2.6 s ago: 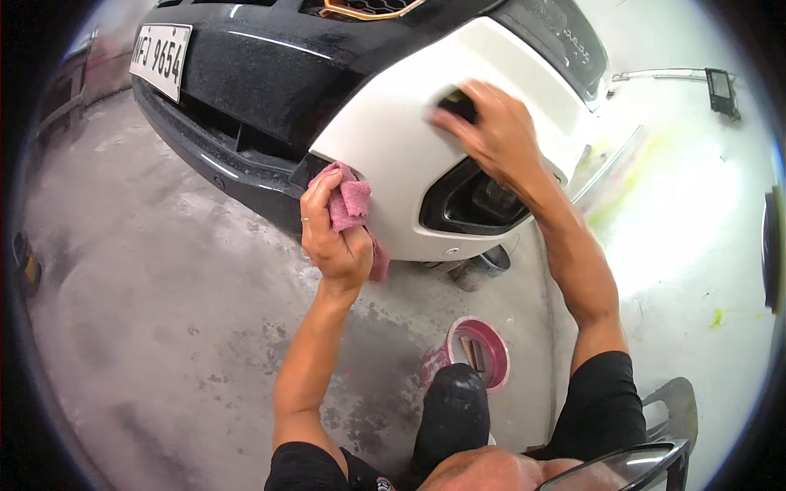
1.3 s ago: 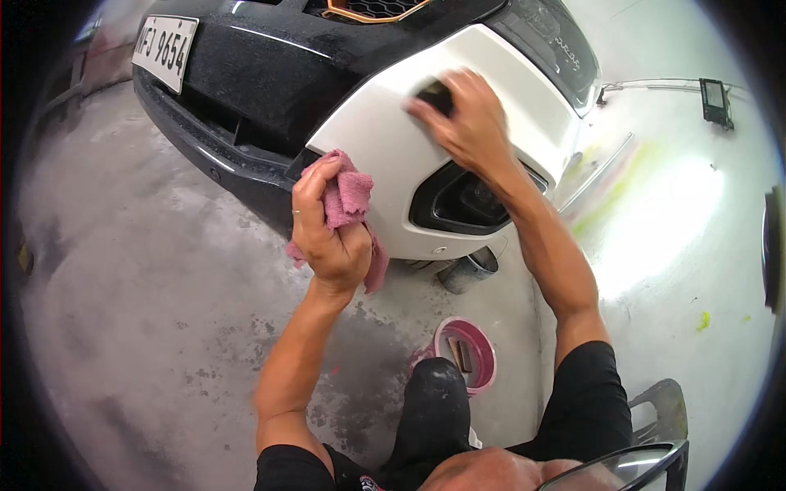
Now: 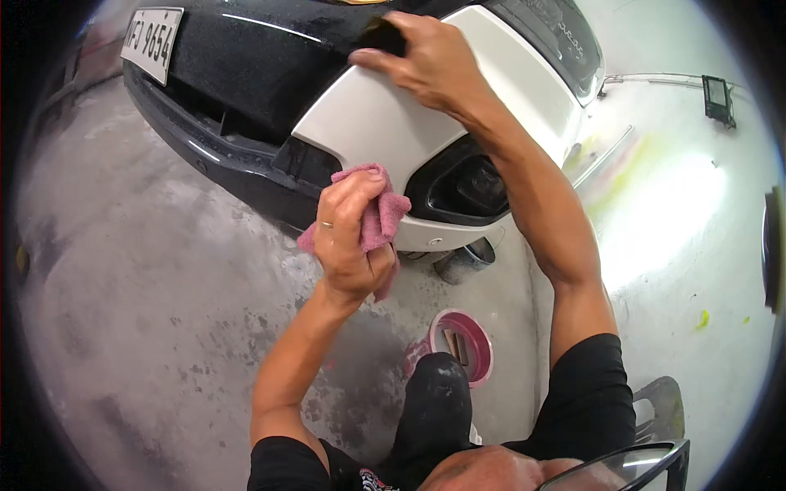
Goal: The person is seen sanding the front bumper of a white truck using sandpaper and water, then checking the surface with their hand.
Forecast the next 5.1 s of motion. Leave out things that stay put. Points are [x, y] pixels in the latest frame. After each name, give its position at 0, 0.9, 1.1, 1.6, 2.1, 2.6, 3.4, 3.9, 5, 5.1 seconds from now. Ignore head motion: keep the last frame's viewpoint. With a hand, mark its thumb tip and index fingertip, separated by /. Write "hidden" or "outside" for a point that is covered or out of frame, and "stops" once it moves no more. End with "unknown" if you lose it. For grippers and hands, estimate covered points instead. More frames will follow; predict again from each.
pink cloth: [375, 217] [370, 209] [390, 217] [375, 211] [366, 190] [395, 106] [307, 80] [314, 214] [443, 148] [464, 147]
black folded sandpaper: [382, 38] [495, 116] [407, 46] [419, 77] [471, 114] [421, 327] [419, 337] [433, 339] [440, 335] [433, 337]
left hand: [370, 214]/[373, 172] [361, 197]/[370, 162] [375, 211]/[388, 174] [357, 206]/[371, 166] [363, 177]/[322, 126] [415, 95]/[422, 40] [329, 44]/[298, 12] [313, 173]/[294, 100] [449, 101]/[474, 61] [473, 99]/[499, 62]
right hand: [359, 55]/[387, 30] [462, 117]/[474, 94] [385, 66]/[410, 43] [391, 89]/[422, 65] [449, 114]/[476, 100] [409, 326]/[420, 318] [411, 339]/[421, 330] [425, 340]/[438, 331] [439, 331]/[443, 327] [431, 335]/[433, 330]

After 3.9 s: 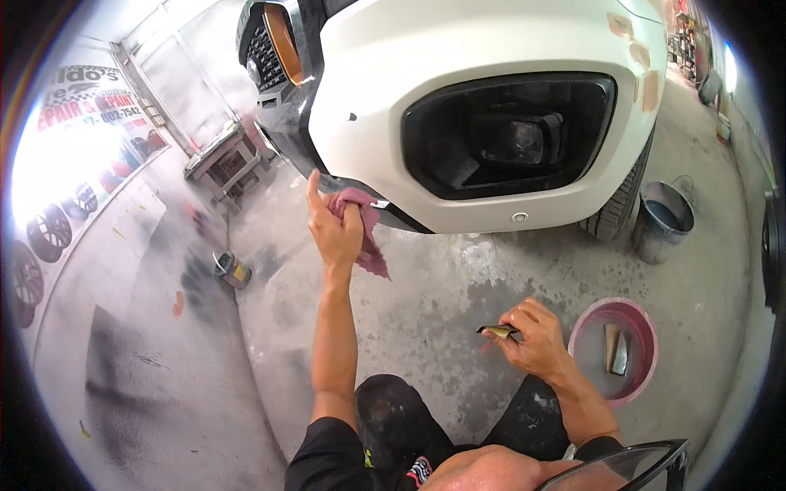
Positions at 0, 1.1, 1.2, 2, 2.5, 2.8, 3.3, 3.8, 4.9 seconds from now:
pink cloth: [360, 225] [350, 164] [352, 157] [537, 47] [534, 44] [533, 47] [532, 43] [535, 45] [539, 45]
black folded sandpaper: [499, 331] [598, 331] [593, 333] [578, 329] [565, 338] [566, 340] [562, 343] [563, 343] [572, 343]
left hand: [345, 202]/[310, 170] [318, 141]/[307, 107] [318, 133]/[303, 98] [545, 26]/outside [540, 31]/outside [536, 31]/outside [536, 30]/outside [537, 31]/outside [545, 32]/outside
right hand: [489, 331]/[506, 323] [596, 325]/[604, 321] [590, 329]/[597, 324] [578, 337]/[579, 329] [568, 342]/[571, 336] [567, 338]/[564, 332] [565, 337]/[565, 339] [566, 337]/[564, 336] [571, 343]/[573, 333]

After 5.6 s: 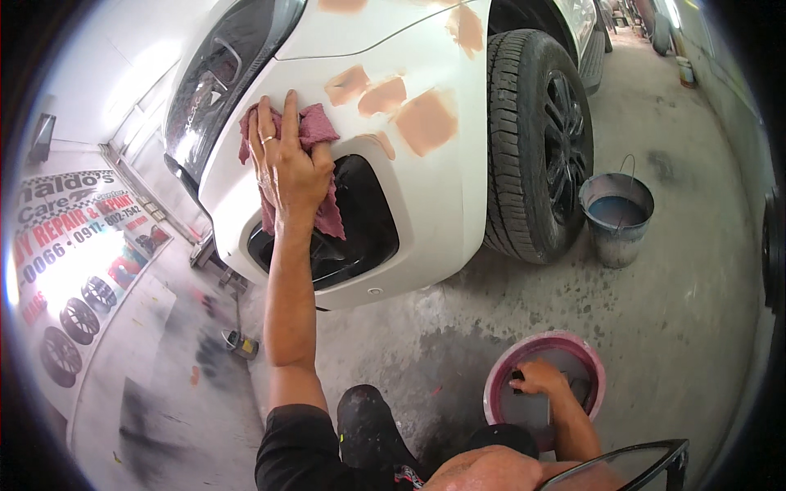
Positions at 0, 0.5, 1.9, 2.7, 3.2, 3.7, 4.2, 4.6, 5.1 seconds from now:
pink cloth: [302, 157] [302, 158] [351, 149] [522, 347] [552, 412] [539, 410] [526, 408] stops
black folded sandpaper: [517, 381] [517, 379] [517, 378] [544, 376] [565, 372] [555, 375] stops
left hand: [311, 137]/[292, 91] [316, 134]/[295, 90] [378, 130]/[340, 75] [521, 339]/[525, 307] [549, 398]/[557, 381] [533, 420]/[543, 408] [373, 357]/[373, 339] [356, 488]/[349, 488] [347, 478]/[351, 466]
right hand: [511, 383]/[517, 369] [512, 382]/[518, 367] [512, 380]/[517, 366] [531, 362]/[536, 348] [580, 366]/[597, 342] [593, 366]/[606, 352] [594, 367]/[607, 354] [603, 364]/[616, 352] [599, 366]/[613, 356]

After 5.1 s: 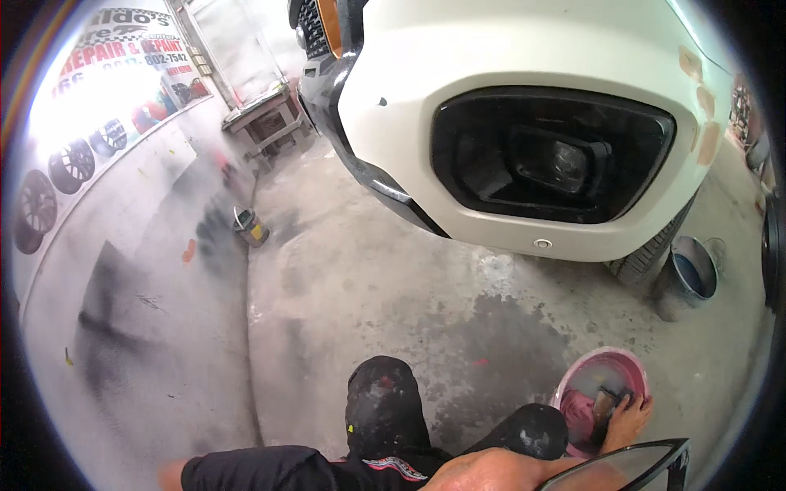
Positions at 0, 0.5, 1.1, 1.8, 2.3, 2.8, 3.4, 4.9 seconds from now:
left hand: [373, 445]/[371, 426] [315, 78]/[303, 80] [390, 32]/[315, 19] [317, 358]/[319, 375] [396, 351]/[378, 322] [413, 181]/[368, 109] [306, 186]/[279, 175] [411, 149]/[394, 96]

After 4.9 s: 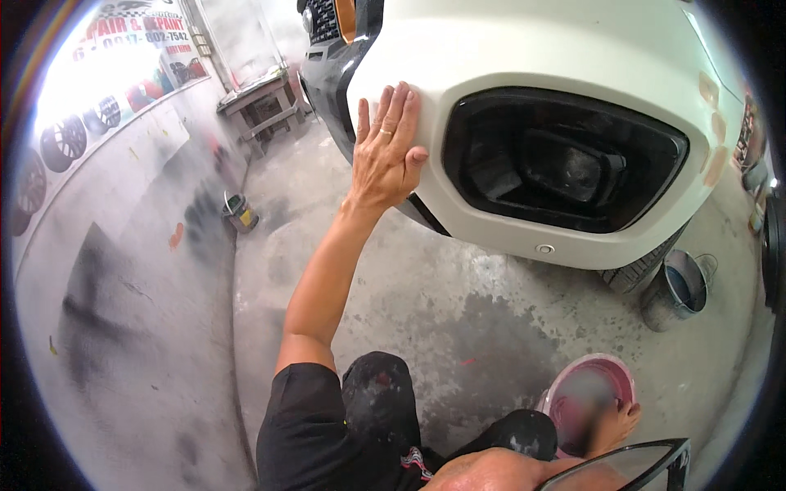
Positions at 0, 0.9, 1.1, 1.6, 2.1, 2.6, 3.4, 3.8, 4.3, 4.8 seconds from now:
left hand: [425, 143]/[411, 87] [330, 108]/[320, 101] [338, 96]/[316, 79] [407, 110]/[377, 72] [368, 107]/[345, 82] [371, 131]/[351, 105] [330, 126]/[309, 115] [435, 134]/[402, 92] [382, 120]/[371, 89] [397, 115]/[387, 88]

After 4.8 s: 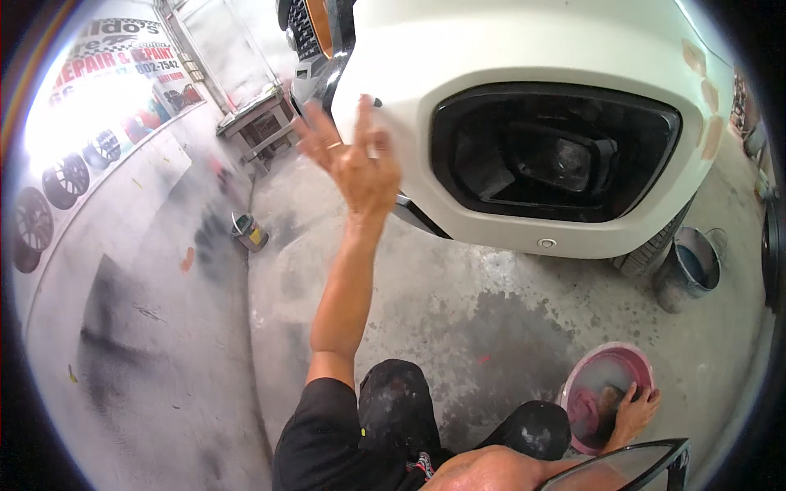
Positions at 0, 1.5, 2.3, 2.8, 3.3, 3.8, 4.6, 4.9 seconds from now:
left hand: [384, 123]/[371, 97] [313, 134]/[298, 123] [351, 109]/[339, 86] [396, 105]/[388, 72] [302, 136]/[281, 123] [370, 131]/[342, 101] [312, 128]/[312, 134] [317, 133]/[322, 136]

